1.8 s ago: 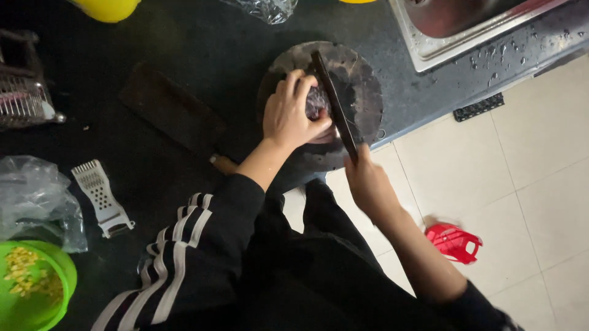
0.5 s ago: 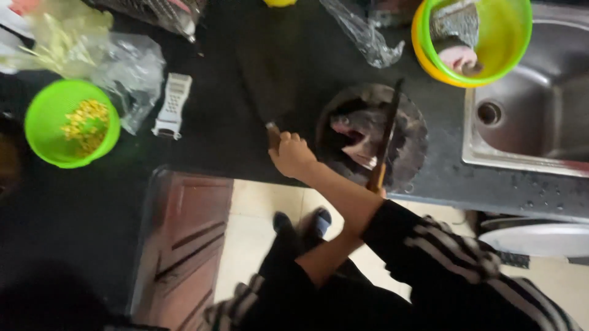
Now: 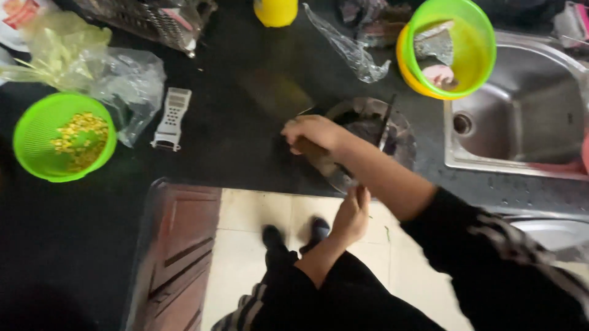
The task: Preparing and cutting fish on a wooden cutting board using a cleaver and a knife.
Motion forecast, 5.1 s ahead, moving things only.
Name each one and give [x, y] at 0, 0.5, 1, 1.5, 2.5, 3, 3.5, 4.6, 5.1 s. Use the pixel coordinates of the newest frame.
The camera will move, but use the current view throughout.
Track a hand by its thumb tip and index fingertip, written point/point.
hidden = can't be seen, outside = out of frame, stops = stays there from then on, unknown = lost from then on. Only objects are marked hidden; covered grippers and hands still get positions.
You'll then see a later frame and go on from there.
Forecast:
long knife with wooden handle: [381, 144] [380, 154] [384, 152] [382, 152] [374, 154] [373, 157] [374, 155] [361, 160] [361, 161]
broad cleaver with wooden handle: [281, 106] [428, 96] [423, 80] [395, 111] [389, 93] [385, 104] [378, 108] [401, 116] [399, 114]
left hand: [363, 200]/[362, 188] [376, 188]/[366, 189] [391, 184]/[368, 187] [388, 182]/[368, 187] [378, 190]/[362, 190] [378, 191]/[362, 193] [379, 187]/[362, 192] [364, 194]/[349, 198] [361, 195]/[347, 196]
right hand: [283, 137]/[288, 133] [455, 150]/[470, 154] [449, 127]/[462, 140] [427, 140]/[442, 138] [420, 127]/[435, 131] [416, 131]/[433, 134] [412, 137]/[423, 133] [420, 143]/[438, 154] [421, 142]/[439, 147]

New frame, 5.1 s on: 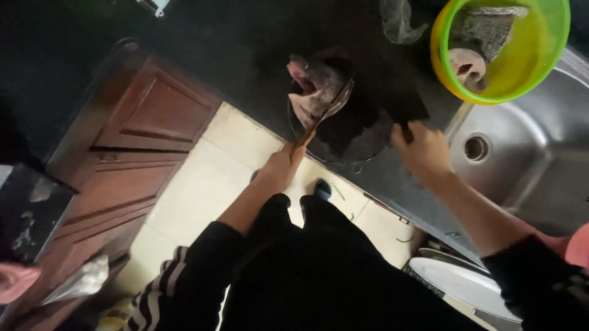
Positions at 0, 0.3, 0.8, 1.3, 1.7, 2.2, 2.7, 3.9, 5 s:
long knife with wooden handle: [324, 116] [324, 112] [325, 110] [327, 106] [329, 101] [326, 114] [329, 106] [329, 112] [311, 135]
broad cleaver with wooden handle: [391, 87] [389, 97] [377, 86] [416, 96] [414, 158] [414, 163] [408, 159] stops
left hand: [302, 148]/[295, 146] [304, 149]/[294, 150] [301, 148]/[291, 152] [307, 148]/[300, 157] [312, 148]/[306, 161] [325, 153]/[309, 153] [315, 155]/[311, 151] [317, 96]/[332, 66] [319, 94]/[339, 62]
right hand: [395, 127]/[412, 142] [390, 138]/[404, 154] [386, 134]/[404, 147] [394, 139]/[396, 154] [379, 209]/[379, 210] [381, 208]/[399, 209] [300, 144]/[321, 135] [296, 154]/[310, 154] [282, 172]/[289, 180]

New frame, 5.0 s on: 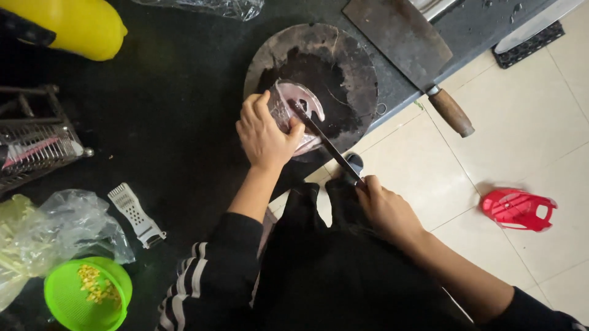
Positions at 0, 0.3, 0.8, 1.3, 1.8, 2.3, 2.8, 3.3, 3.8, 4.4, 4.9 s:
long knife with wooden handle: [329, 146] [334, 153] [369, 176] [321, 137] [352, 176] [357, 165] [332, 138] [312, 134] [291, 107] [292, 110] [295, 117]
fish head: [283, 120] [284, 118] [286, 122] [286, 121] [284, 120] [288, 124] [269, 110] [264, 104] [260, 101] [253, 102] [255, 101]
left hand: [291, 125]/[268, 94] [291, 125]/[266, 94] [290, 121]/[263, 98] [290, 124]/[264, 96] [289, 124]/[263, 97] [298, 154]/[287, 110] [280, 136]/[270, 98] [276, 128]/[259, 87] [271, 120]/[254, 82] [260, 117]/[243, 80] [262, 117]/[247, 79]
right hand: [357, 195]/[367, 189] [359, 200]/[370, 193] [401, 232]/[412, 224] [348, 187]/[357, 177] [381, 230]/[391, 220] [380, 222]/[390, 216] [354, 196]/[365, 189] [329, 178]/[340, 173] [306, 149]/[315, 144] [311, 161]/[319, 153] [315, 167]/[321, 159]

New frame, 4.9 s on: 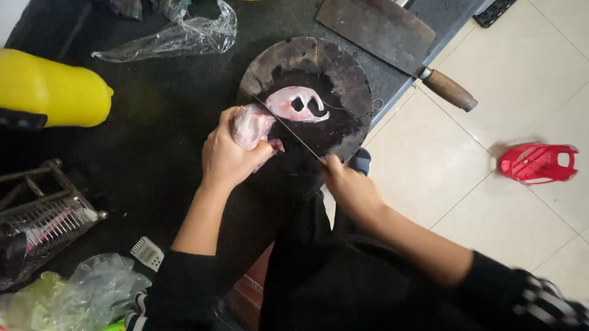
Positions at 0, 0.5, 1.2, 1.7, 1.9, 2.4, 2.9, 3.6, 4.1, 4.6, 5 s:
long knife with wooden handle: [294, 134] [307, 137] [297, 136] [290, 117] [334, 129] [389, 122] [437, 105] [433, 104] [381, 104] [358, 116] [358, 124]
fish head: [252, 129] [249, 130] [247, 130] [272, 138] [290, 138] [288, 138] [288, 138] [288, 138] [290, 136] [300, 126] [300, 116]
pink fish steak slice: [297, 103] [297, 103] [297, 103] [274, 82] [271, 83] [274, 84] [276, 79] outside outside hidden hidden
left hand: [263, 145]/[239, 112] [260, 148]/[237, 114] [253, 152]/[240, 114] [278, 167]/[259, 123] [296, 161]/[279, 123] [267, 77]/[255, 61] [264, 77]/[257, 76] outside [286, 153]/[255, 139] [302, 145]/[270, 127] [297, 132]/[266, 111]
right hand: [327, 179]/[331, 169] [339, 180]/[346, 173] [324, 182]/[334, 177] [317, 167]/[328, 162] [352, 182]/[365, 178] [404, 189]/[412, 185] [436, 177]/[444, 177] [440, 175]/[447, 186] [405, 171]/[413, 165] [395, 177]/[404, 171] [394, 184]/[404, 176]

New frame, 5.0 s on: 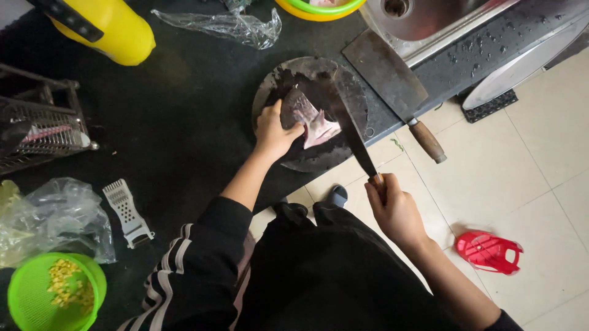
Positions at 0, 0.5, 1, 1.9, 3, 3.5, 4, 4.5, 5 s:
long knife with wooden handle: [352, 131] [365, 135] [333, 137] [333, 147] [335, 150] [321, 127] [304, 104] [304, 104] [326, 137]
left hand: [300, 127]/[280, 102] [322, 131]/[317, 119] [313, 132]/[308, 128] [308, 126]/[292, 108] [308, 128]/[292, 105] [307, 128]/[292, 106] [305, 123]/[289, 103] [308, 150]/[282, 89] [317, 144]/[280, 88]
right hand: [366, 189]/[376, 186] [374, 191]/[383, 194] [357, 192]/[368, 189] [356, 198]/[368, 197] [354, 201]/[366, 200] [338, 175]/[350, 175] [315, 137]/[330, 138] [319, 147]/[329, 146] [347, 186]/[359, 188]

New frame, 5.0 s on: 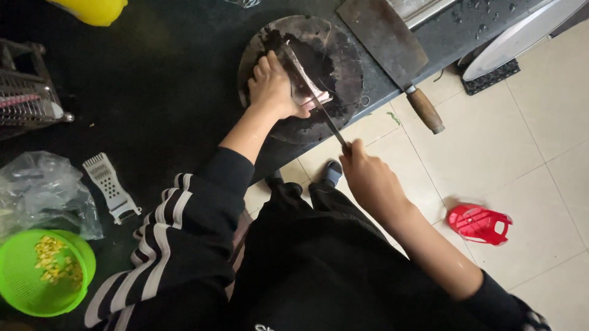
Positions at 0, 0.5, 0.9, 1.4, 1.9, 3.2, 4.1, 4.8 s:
long knife with wooden handle: [319, 104] [319, 93] [314, 84] [313, 85] [312, 83] [297, 64] [314, 85] [318, 99]
fish head: [297, 83] [300, 80] [298, 78] [300, 75] [298, 76] [294, 71] stops
left hand: [310, 114]/[269, 51] [308, 112]/[269, 47] [304, 112]/[269, 46] [309, 106]/[268, 48] [307, 108]/[272, 45] [304, 103]/[270, 41] [305, 100]/[274, 34] [301, 97]/[277, 35]
right hand: [342, 157]/[354, 159] [341, 136]/[355, 146] [329, 122]/[347, 126] [329, 125]/[342, 129] [327, 122]/[341, 131] [312, 101]/[323, 95] [324, 132]/[337, 137] [330, 147]/[341, 154]

